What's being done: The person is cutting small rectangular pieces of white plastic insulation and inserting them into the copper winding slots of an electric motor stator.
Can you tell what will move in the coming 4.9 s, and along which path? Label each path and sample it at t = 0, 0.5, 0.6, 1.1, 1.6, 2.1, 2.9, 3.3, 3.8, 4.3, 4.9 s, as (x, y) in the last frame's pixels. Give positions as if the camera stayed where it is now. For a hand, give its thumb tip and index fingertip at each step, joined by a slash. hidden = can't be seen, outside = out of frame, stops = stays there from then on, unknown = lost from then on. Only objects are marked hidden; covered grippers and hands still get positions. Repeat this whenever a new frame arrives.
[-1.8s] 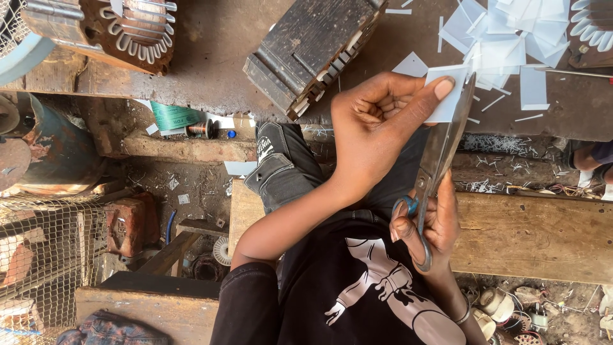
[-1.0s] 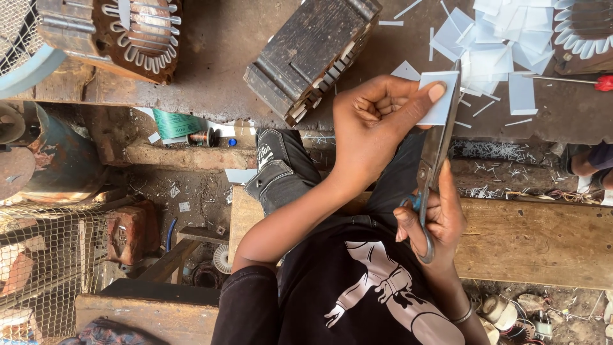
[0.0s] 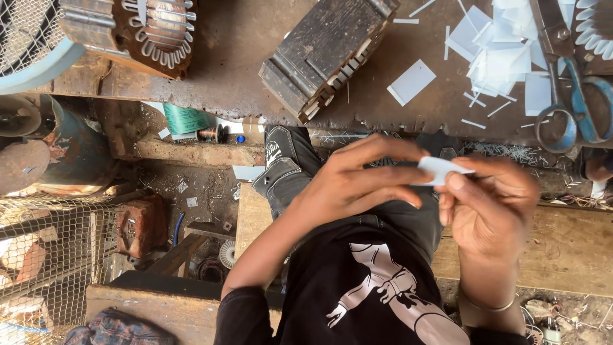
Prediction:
large scissors with blue handles: (562, 58) (562, 58) (562, 58) (562, 58) (562, 58) (562, 58) (523, 171) (462, 209) (448, 219) (448, 211) (443, 217)
small white plastic insulation piece: (443, 172) (395, 119) (378, 97) (350, 81) hidden hidden hidden hidden hidden hidden hidden
small white plastic insulation piece: (412, 82) (412, 82) (412, 82) (412, 82) (412, 82) (412, 82) (421, 102) (412, 99) (433, 129) (420, 139) (426, 114)
left hand: (416, 205)/(427, 180) (372, 173)/(361, 151) (302, 136)/(297, 128) (286, 9)/(303, 23) (313, 27)/(320, 29) (323, 131)/(317, 113) (420, 106)/(409, 96) (419, 106)/(413, 78) (430, 123)/(444, 112) (436, 124)/(452, 113) (423, 117)/(432, 96)
right hand: (459, 180)/(459, 171) (399, 134)/(411, 122) (388, 112)/(399, 102) (358, 93)/(365, 88) (367, 83)/(394, 85) (587, 143)/(581, 137) (472, 226)/(476, 195) (450, 263)/(444, 191) (458, 274)/(430, 203) (435, 260)/(448, 203) (446, 280)/(453, 209)

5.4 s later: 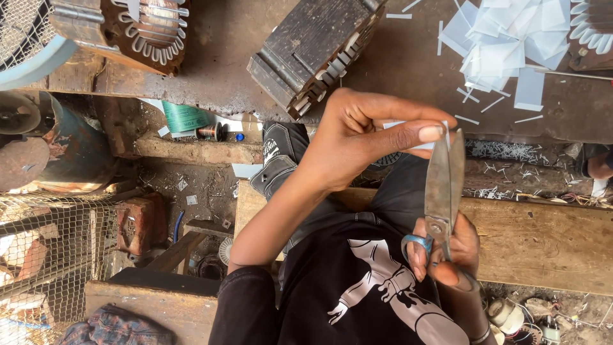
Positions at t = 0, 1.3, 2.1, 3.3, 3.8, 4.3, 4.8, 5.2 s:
large scissors with blue handles: (439, 216) (552, 45) (552, 45) (568, 52) (574, 83) (489, 175) (473, 184) (450, 204)
small white plastic insulation piece: (417, 137) (413, 163) (353, 69) hidden hidden hidden hidden hidden
left hand: (428, 128)/(440, 122) (402, 191)/(403, 167) (257, 8)/(271, 3) (437, 117)/(444, 94) (437, 76)/(446, 53) (458, 68)/(475, 40) (489, 62)/(476, 51) (458, 92)/(475, 86)
right hand: (459, 211)/(427, 241) (443, 165)/(442, 158) (374, 66)/(375, 75) (583, 123)/(587, 106) (586, 143)/(603, 121) (445, 218)/(452, 189) (440, 221)/(441, 189) (455, 260)/(455, 186)

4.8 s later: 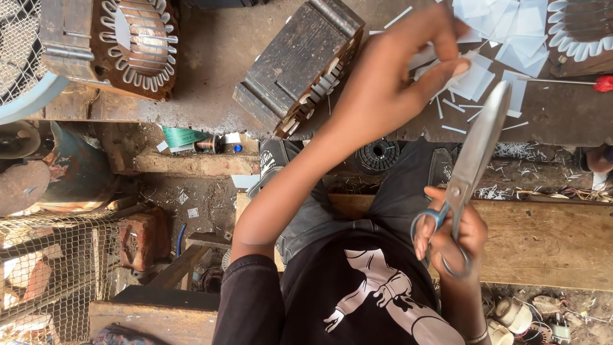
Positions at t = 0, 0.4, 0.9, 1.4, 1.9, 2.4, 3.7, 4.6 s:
large scissors with blue handles: (459, 187) (435, 209) (435, 212) (445, 208) (426, 213) (414, 215) (526, 106) (511, 53)
small white plastic insulation piece: hidden (417, 100) (427, 137) (408, 104) (408, 121) (398, 118) (391, 110) (402, 182)
left hand: (461, 69)/(446, 59) (431, 100)/(447, 93) (437, 133)/(454, 124) (410, 99)/(400, 78) (406, 119)/(422, 108) (403, 116)/(418, 104) (391, 118)/(405, 101) (385, 210)/(386, 185)
right hand: (431, 224)/(430, 192) (446, 264)/(442, 189) (442, 219)/(418, 233) (435, 264)/(453, 197) (439, 261)/(426, 201) (427, 275)/(412, 206) (489, 169)/(521, 139) (431, 183)/(429, 177)

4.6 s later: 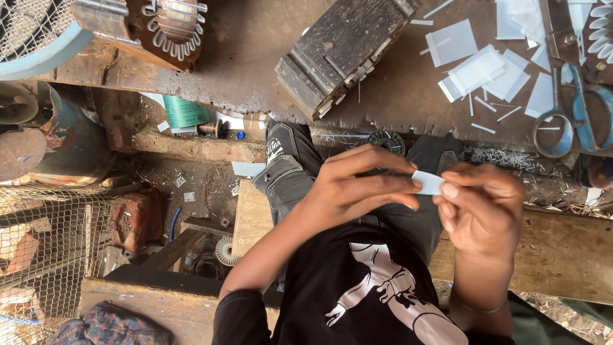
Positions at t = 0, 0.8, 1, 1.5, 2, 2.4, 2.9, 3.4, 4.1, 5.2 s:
large scissors with blue handles: (568, 62) (568, 62) (568, 62) (568, 62) (568, 62) (564, 64) (597, 95) (462, 214) (455, 203) (448, 212)
small white plastic insulation piece: (428, 183) (365, 99) (358, 88) (368, 96) hidden hidden hidden hidden hidden hidden
small white plastic insulation piece: hidden hidden hidden hidden hidden hidden hidden (470, 103) (451, 112) (439, 131)
left hand: (412, 209)/(417, 184) (285, 150)/(267, 87) (279, 116)/(273, 16) (297, 111)/(305, 20) (280, 138)/(245, 87) (498, 81)/(484, 50) (488, 60)/(483, 50) (470, 102)/(494, 89) (468, 117)/(490, 94) (460, 129)/(480, 118)
right hand: (453, 187)/(454, 181) (367, 105)/(381, 94) (364, 87)/(373, 87) (371, 101)/(390, 99) (446, 110)/(448, 112) (563, 132)/(583, 110) (570, 170)/(591, 135) (462, 276)/(472, 193) (424, 250)/(460, 190) (433, 256)/(448, 205)

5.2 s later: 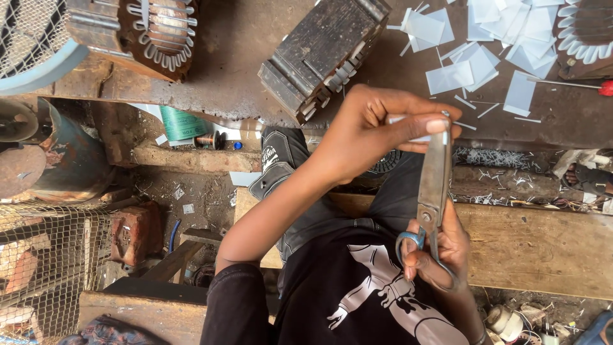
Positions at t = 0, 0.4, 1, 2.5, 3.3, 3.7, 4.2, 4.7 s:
large scissors with blue handles: (430, 206) (559, 79) (529, 55) stops
small white plastic insulation piece: (418, 128) (422, 122) (414, 170) (328, 94) (327, 99) (327, 96) hidden hidden
left hand: (437, 126)/(455, 114) (407, 124)/(422, 126) (399, 196)/(409, 182) (266, 124)/(272, 52) (279, 120)/(271, 61) (282, 117)/(273, 59) (282, 117)/(275, 63) (300, 130)/(270, 56)
right hand: (422, 252)/(434, 202) (548, 155)/(547, 130) (437, 176)/(435, 167) (333, 100)/(338, 98) (335, 110)/(337, 97) (331, 103)/(337, 97) (339, 103)/(333, 94) (337, 93)/(353, 97)

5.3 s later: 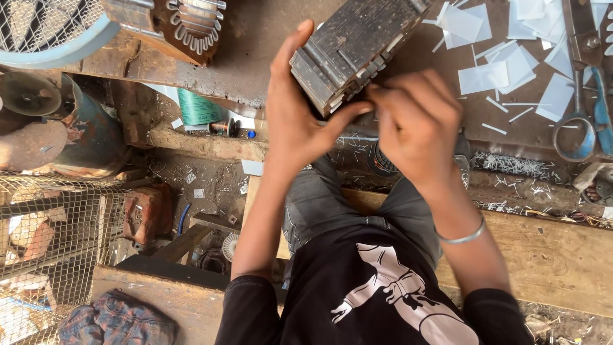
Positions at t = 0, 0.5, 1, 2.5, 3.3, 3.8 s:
large scissors with blue handles: (586, 61) (587, 63) (593, 84) (478, 222) (455, 222) (586, 130)
small white plastic insulation piece: hidden hidden hidden (464, 123) (451, 136) (441, 114)
left hand: (371, 108)/(298, 36) (388, 151)/(393, 134) (483, 87)/(488, 67) (467, 112)/(469, 85) (470, 136)/(480, 126) (433, 118)/(445, 110)
right hand: (383, 100)/(382, 101) (588, 141)/(602, 121) (572, 152)/(593, 127) (456, 278)/(486, 215) (441, 279)/(455, 211) (544, 179)/(568, 156)

